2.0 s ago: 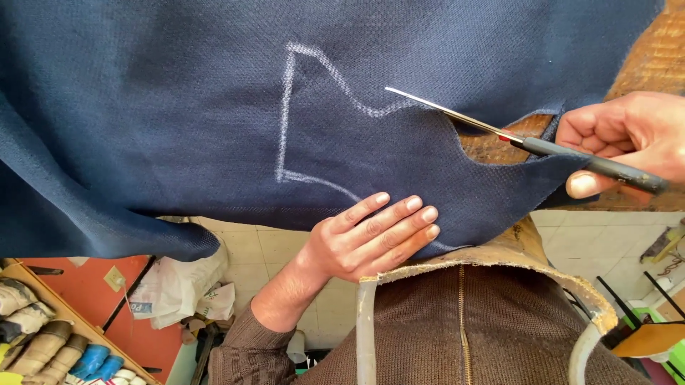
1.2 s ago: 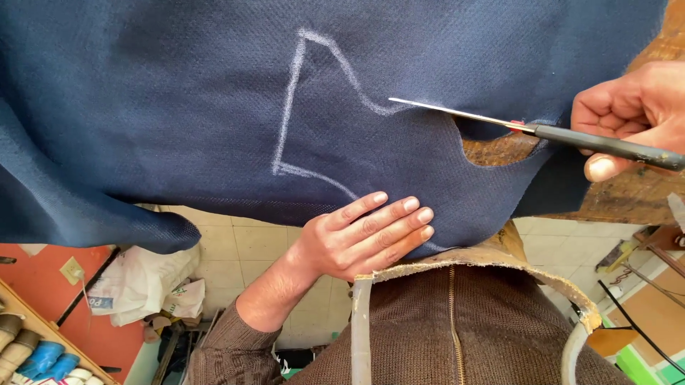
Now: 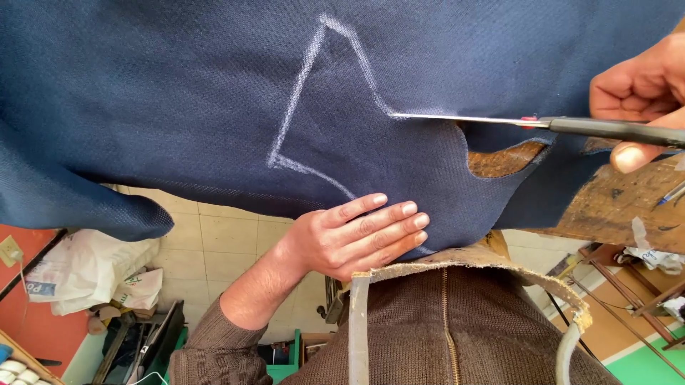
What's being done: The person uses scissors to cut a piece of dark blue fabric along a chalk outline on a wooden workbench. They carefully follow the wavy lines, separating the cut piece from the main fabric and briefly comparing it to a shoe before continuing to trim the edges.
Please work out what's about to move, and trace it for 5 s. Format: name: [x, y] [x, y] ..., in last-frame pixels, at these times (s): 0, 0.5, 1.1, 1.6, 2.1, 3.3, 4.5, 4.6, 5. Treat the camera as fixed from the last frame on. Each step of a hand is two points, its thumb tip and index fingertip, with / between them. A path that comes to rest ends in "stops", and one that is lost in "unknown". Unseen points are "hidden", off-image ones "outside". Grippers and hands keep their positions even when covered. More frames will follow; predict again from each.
scissors with black and red handles: [537, 123] [528, 115] [535, 114] [527, 115] [521, 116] [500, 130] [485, 167] [484, 176] [491, 202]
dark blue fabric sheet: [321, 107] [319, 107] [320, 109] [318, 107] [318, 110] [310, 115] [298, 134] stops
left hand: [394, 254]/[425, 234] [398, 254]/[427, 235] [397, 256]/[426, 236] [392, 261]/[427, 239] [392, 260]/[426, 239] [400, 264]/[423, 248] [392, 284]/[415, 276] [393, 286]/[414, 278] [391, 293]/[417, 287]
right hand: [609, 170]/[634, 142] [610, 158]/[627, 130] [614, 155]/[638, 119] [607, 158]/[629, 126] [602, 160]/[630, 122] [564, 171]/[582, 151] [515, 212]/[511, 199] [508, 218]/[506, 207] [489, 235]/[471, 223]

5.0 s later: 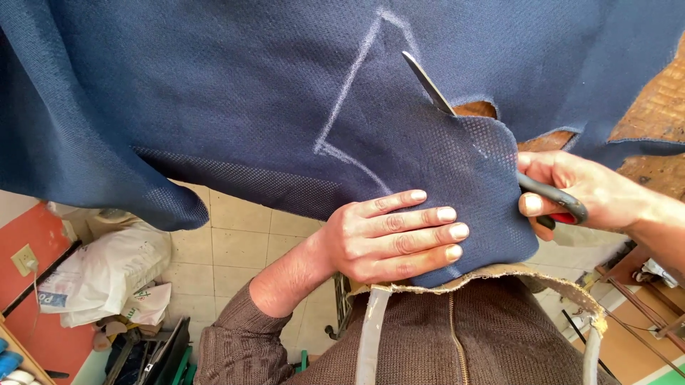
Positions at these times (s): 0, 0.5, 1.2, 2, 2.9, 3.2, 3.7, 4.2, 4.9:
scissors with black and red handles: [522, 181] [513, 187] [518, 207] [443, 93] [443, 88] [445, 90] [447, 92] [453, 92] [447, 98]
dark blue fabric sheet: [342, 105] [343, 105] [341, 103] [338, 97] [332, 94] [328, 94] [327, 95] [321, 98] [320, 102]
left hand: [433, 259]/[460, 252] [423, 259]/[457, 249] [411, 290]/[457, 250] [426, 294]/[465, 247] [428, 292]/[466, 250] [420, 295]/[463, 252] [419, 277]/[461, 258] [411, 283]/[454, 256] [408, 274]/[450, 255]
right hand: [524, 210]/[502, 205] [506, 211]/[515, 223] [496, 212]/[463, 203] [487, 208]/[487, 216] [493, 206]/[491, 208] [483, 211]/[481, 212] [476, 210]/[473, 209] [481, 204]/[478, 201] [489, 179]/[482, 172]

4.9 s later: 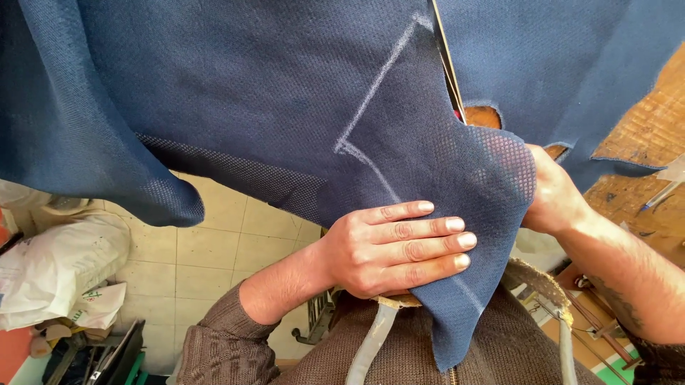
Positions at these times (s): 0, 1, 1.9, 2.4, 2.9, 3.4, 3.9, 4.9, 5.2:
scissors with black and red handles: [457, 111] [482, 84] [483, 79] [581, 129] [636, 161] [646, 129] [631, 131] [640, 153] [591, 210]
dark blue fabric sheet: [347, 105] [328, 118] [335, 117] [345, 111] [352, 97] [298, 22] [314, 54] [395, 130] [436, 152]
left hand: [428, 278]/[466, 261] [417, 277]/[454, 265] [424, 271]/[459, 258] [455, 286]/[477, 231] [475, 283]/[494, 240] [330, 187]/[322, 170] [377, 206]/[371, 180] [446, 214]/[442, 205] [450, 220]/[446, 215]
right hand: [493, 190]/[483, 183] [520, 143]/[558, 161] [523, 131]/[542, 122] [605, 197]/[597, 182] [539, 200]/[560, 189] [562, 173]/[598, 175] [555, 171]/[592, 173] [588, 208]/[609, 186] [586, 264]/[586, 237]

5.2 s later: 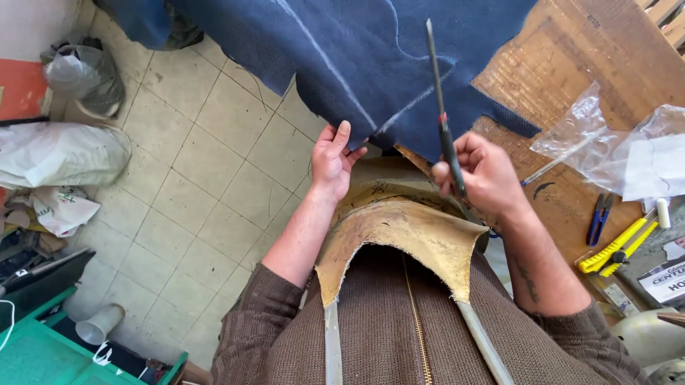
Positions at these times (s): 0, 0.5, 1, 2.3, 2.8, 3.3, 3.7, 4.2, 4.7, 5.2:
scissors with black and red handles: [443, 120] [440, 199] [413, 169] [404, 159] stops
dark blue fabric sheet: [342, 45] [364, 73] [363, 76] [359, 77] [349, 70] [349, 72] [349, 75] [355, 84] stops
left hand: [346, 123]/[347, 125] [361, 124]/[359, 127] [365, 127]/[361, 128] [370, 126]/[369, 132] [370, 127]/[368, 134] [369, 125]/[368, 134] [369, 128]/[371, 136] stops
right hand: [432, 172]/[444, 159] [448, 238]/[456, 234] [421, 212]/[432, 207] [411, 201]/[424, 197] stops

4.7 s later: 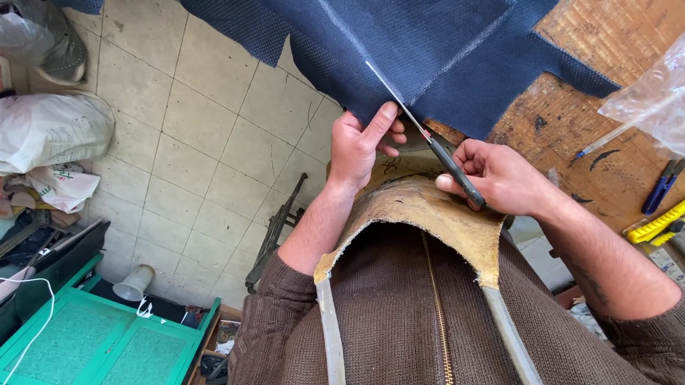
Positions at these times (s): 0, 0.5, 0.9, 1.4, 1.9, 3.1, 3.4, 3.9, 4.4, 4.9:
scissors with black and red handles: [427, 136] [426, 136] [418, 125] [419, 128] [411, 120] [398, 97] [398, 96] [388, 81] [380, 70] [372, 58]
dark blue fabric sheet: [369, 45] [368, 42] [362, 33] [364, 27] [362, 23] [375, 8] [374, 4] outside outside outside
left hand: [392, 106]/[397, 113] [391, 106]/[396, 113] [392, 106]/[398, 112] [394, 109]/[399, 118] [394, 112]/[397, 126] [399, 125]/[396, 150] [399, 127]/[396, 152] [403, 133]/[396, 152] [404, 144]/[394, 160] [401, 147]/[390, 161]
right hand: [438, 188]/[450, 179] [439, 188]/[453, 183] [431, 177]/[444, 173] [431, 178]/[445, 175] [423, 172]/[436, 168] [407, 145]/[427, 142] [407, 144]/[426, 143] [398, 137]/[412, 133] [389, 126]/[406, 123] [382, 115]/[401, 110]

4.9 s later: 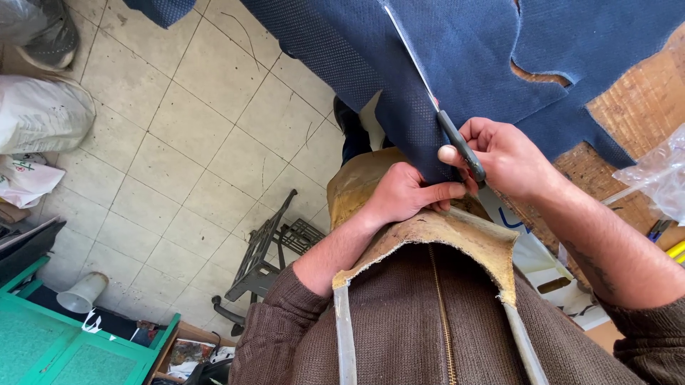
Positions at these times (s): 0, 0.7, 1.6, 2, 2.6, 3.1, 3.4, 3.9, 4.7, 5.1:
scissors with black and red handles: [437, 106] [431, 87] [421, 69] [411, 57] [445, 134] [511, 144] [593, 136] [606, 112] [563, 145] [576, 130]
dark blue fabric sheet: [458, 53] [454, 51] [454, 48] [454, 44] [419, 4] outside outside outside outside outside
left hand: [465, 190]/[451, 201] [463, 194]/[451, 203] [466, 200]/[452, 210] [464, 199]/[452, 209] [322, 178]/[336, 187] [200, 83]/[214, 80] [322, 118]/[319, 101] [459, 92]/[475, 92] [323, 58]/[365, 6] [321, 50]/[353, 11]
right hand: [441, 157]/[454, 154] [435, 140]/[452, 138] [422, 123]/[441, 122] [414, 112]/[436, 111] [450, 192]/[465, 185] [486, 197]/[499, 191] [541, 175]/[540, 171] [560, 153]/[556, 148] [525, 160]/[537, 186] [520, 144]/[547, 154]

